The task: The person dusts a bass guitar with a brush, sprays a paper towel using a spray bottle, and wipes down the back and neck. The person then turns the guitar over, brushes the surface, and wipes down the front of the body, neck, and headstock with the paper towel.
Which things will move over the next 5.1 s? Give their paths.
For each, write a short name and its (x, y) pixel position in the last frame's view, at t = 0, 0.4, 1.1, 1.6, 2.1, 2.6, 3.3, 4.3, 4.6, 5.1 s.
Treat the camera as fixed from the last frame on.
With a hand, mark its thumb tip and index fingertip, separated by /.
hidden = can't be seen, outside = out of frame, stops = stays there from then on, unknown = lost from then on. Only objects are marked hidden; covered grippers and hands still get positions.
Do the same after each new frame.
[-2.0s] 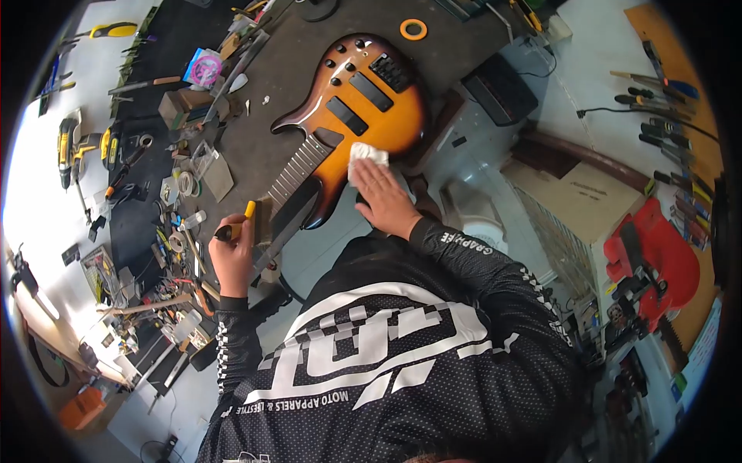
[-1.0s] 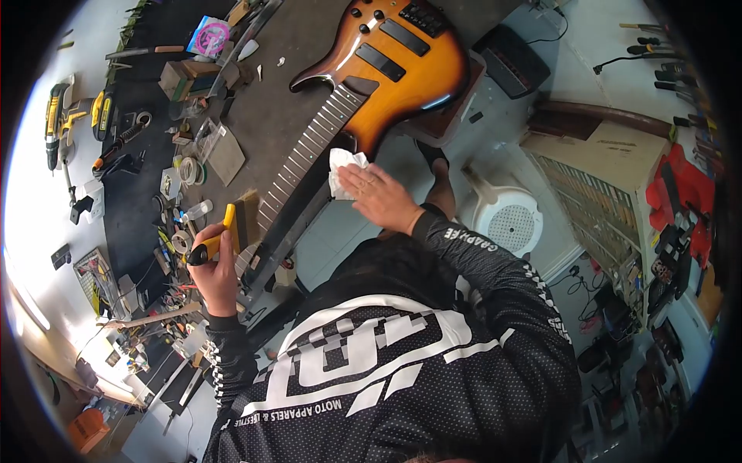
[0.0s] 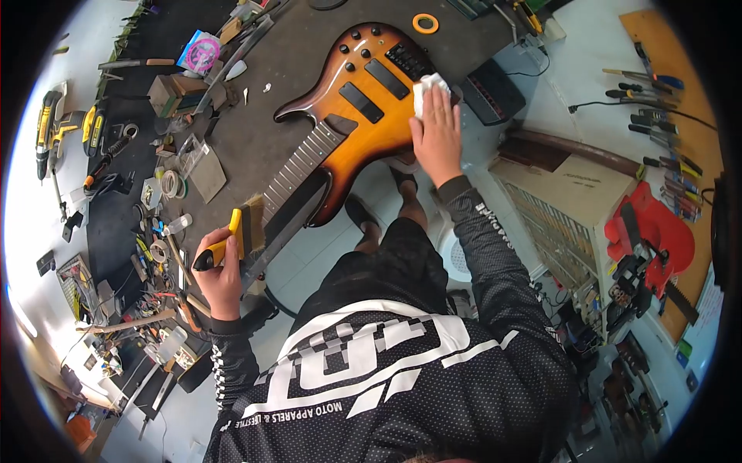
white paper towel: (431, 93) (427, 88) (417, 95) (383, 71) (368, 101) (375, 108) (306, 91) (304, 88) (275, 104) (300, 97)
yellow-handled paintbrush: (236, 234) (257, 208) (260, 208) (262, 225) (269, 232) (271, 235) (240, 234) (238, 141) stops
left hand: (230, 238)/(228, 232) (250, 210)/(248, 205) (254, 211)/(251, 204) (255, 231)/(250, 225) (262, 235)/(257, 230) (265, 239)/(261, 234) (238, 242)/(227, 237) (250, 152)/(250, 139) (201, 204)/(188, 203) (165, 216)/(165, 221)
right hand: (412, 119)/(428, 91) (426, 116)/(422, 90) (422, 116)/(407, 99) (384, 112)/(374, 76) (372, 147)/(360, 108) (382, 155)/(365, 122) (307, 137)/(296, 106) (323, 122)/(303, 101) (282, 121)/(269, 111) (306, 75)/(300, 76)

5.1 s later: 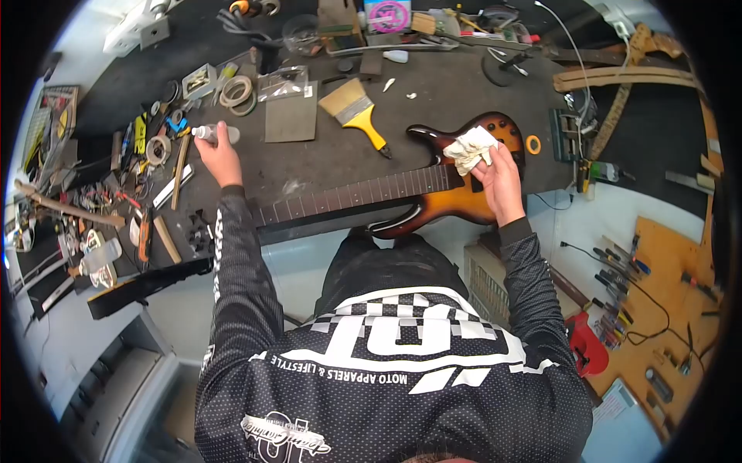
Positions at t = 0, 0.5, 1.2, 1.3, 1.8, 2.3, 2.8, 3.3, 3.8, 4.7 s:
white paper towel: (471, 149) (448, 174) (490, 194) (495, 189) (493, 190) (494, 185) (453, 138) (462, 137) (459, 155) (443, 127)
small clear spray bottle: (217, 134) (401, 178) (463, 220) (465, 224) (480, 220) (472, 200) (427, 210) (405, 216) (401, 213) (408, 217)
left hand: (222, 123)/(215, 127) (433, 188)/(415, 170) (490, 212)/(474, 201) (495, 219)/(477, 204) (491, 230)/(504, 194) (480, 215)/(487, 178) (439, 219)/(437, 182) (418, 221)/(411, 185) (415, 220)/(408, 183) (424, 223)/(415, 187)
right hand: (493, 145)/(481, 135) (468, 167)/(451, 156) (490, 196)/(477, 181) (491, 184)/(473, 172) (506, 200)/(487, 169) (505, 193)/(488, 170) (443, 162)/(458, 130) (438, 169)/(461, 135) (464, 186)/(455, 155) (444, 146)/(441, 121)

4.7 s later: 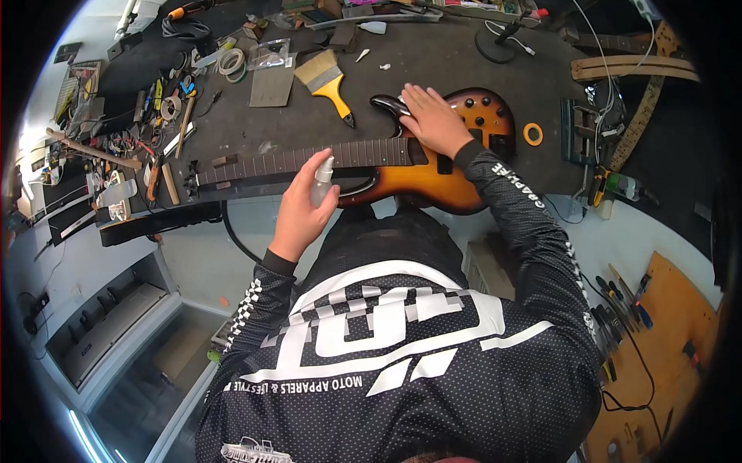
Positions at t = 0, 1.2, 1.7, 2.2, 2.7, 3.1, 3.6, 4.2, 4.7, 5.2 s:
white paper towel: (405, 97) (418, 143) (370, 188) (368, 176) (376, 178) (356, 193) (509, 186) (473, 190) (465, 174) (451, 145)
small clear spray bottle: (321, 182) (293, 207) (282, 218) (283, 227) (271, 228) (279, 223) (299, 216) (320, 209) (323, 208) (312, 204)
left hand: (335, 190)/(327, 152) (302, 218)/(305, 184) (291, 228)/(294, 197) (293, 236)/(294, 205) (282, 238)/(279, 206) (289, 232)/(289, 201) (305, 228)/(313, 195) (327, 220)/(337, 187) (329, 220)/(338, 185) (320, 214)/(324, 179)
right hand: (403, 118)/(404, 91) (405, 170)/(410, 143) (363, 218)/(364, 190) (345, 209)/(353, 190) (373, 211)/(366, 184) (347, 227)/(348, 201) (483, 174)/(511, 173) (431, 184)/(466, 178) (442, 190)/(452, 171) (447, 160)/(451, 144)

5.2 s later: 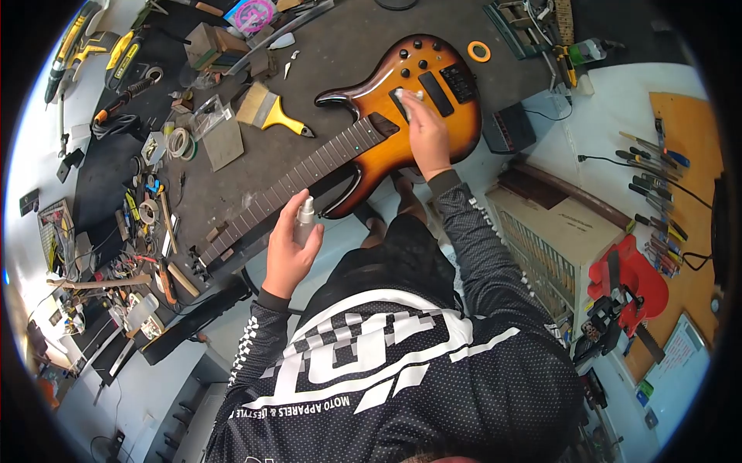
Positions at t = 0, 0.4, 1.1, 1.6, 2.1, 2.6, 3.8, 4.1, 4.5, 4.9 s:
white paper towel: (407, 97) (397, 87) (411, 116) (394, 134) (395, 134) (463, 102) (502, 84) (456, 47) (464, 57) (429, 29)
small clear spray bottle: (305, 221) (300, 215) (316, 203) (321, 201) (323, 204) (310, 207) (325, 164) (315, 167) (319, 153) (322, 147)
left hand: (318, 228)/(303, 191) (316, 222)/(300, 185) (333, 211)/(316, 171) (339, 207)/(320, 168) (340, 210)/(319, 170) (329, 213)/(306, 175) (343, 171)/(321, 133) (335, 172)/(310, 139) (339, 160)/(316, 125) (340, 156)/(318, 119)
right hand: (412, 113)/(407, 97) (391, 120)/(385, 91) (409, 154)/(402, 123) (395, 170)/(388, 134) (402, 167)/(390, 136) (465, 121)/(462, 103) (509, 96)/(506, 83) (458, 67)/(454, 46) (473, 84)/(464, 56) (440, 39)/(428, 31)

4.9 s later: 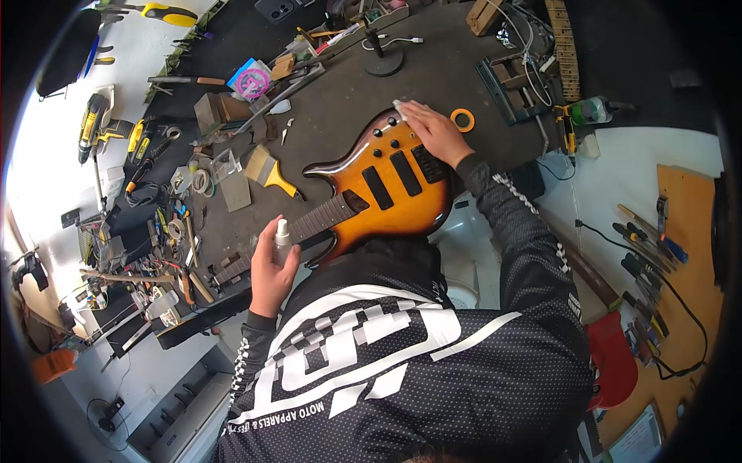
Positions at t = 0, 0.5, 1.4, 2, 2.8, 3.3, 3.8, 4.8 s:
white paper towel: (400, 108) (371, 116) (400, 116) (419, 117) (412, 115) (408, 115) (402, 108) (393, 132)
small clear spray bottle: (282, 242) (280, 236) (269, 249) (269, 250) (277, 245) (271, 245) stops
left hand: (296, 249)/(280, 219) (295, 243)/(281, 213) (282, 254)/(266, 227) (282, 256)/(267, 228) (290, 252)/(275, 223) (284, 251)/(269, 223) stops
right hand: (408, 120)/(401, 108) (377, 119)/(381, 120) (351, 156)/(356, 153) (422, 123)/(424, 123) (403, 135)/(403, 132) (414, 122)/(413, 118) (409, 116)/(404, 112) (406, 143)/(399, 139)

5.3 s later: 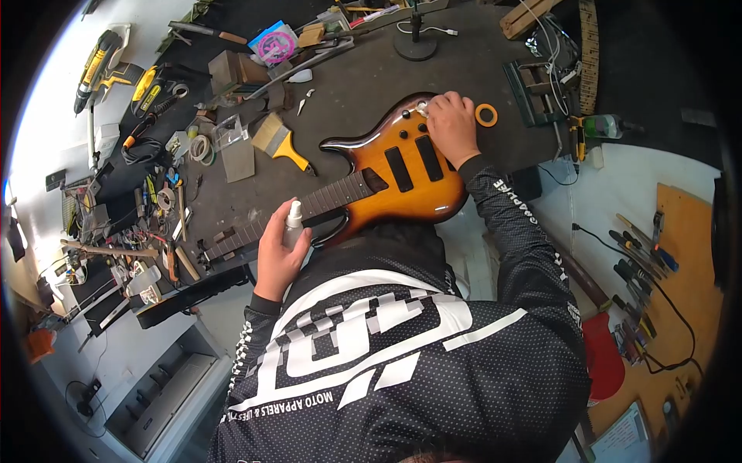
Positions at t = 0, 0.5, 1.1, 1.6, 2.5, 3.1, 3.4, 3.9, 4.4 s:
white paper towel: (422, 109) (427, 104) (409, 120) (385, 115) (424, 105) (387, 113) (408, 101) (356, 148) (367, 137)
small clear spray bottle: (293, 225) (295, 235) (290, 245) (297, 235) (286, 235) (295, 229) (292, 229) (296, 230) (300, 233)
left hand: (307, 232)/(292, 202) (309, 241)/(296, 211) (304, 249)/(288, 222) (313, 241)/(298, 212) (301, 240)/(285, 213) (310, 236)/(296, 206) (308, 236)/(292, 206) (311, 237)/(296, 207) (316, 240)/(301, 210)
right hand: (430, 115)/(428, 111) (431, 107)/(431, 102) (414, 137)/(408, 127) (366, 147)/(383, 120) (414, 130)/(414, 114) (388, 133)/(391, 116) (414, 114)/(415, 110) (363, 178)/(362, 152) (371, 172)/(372, 141)

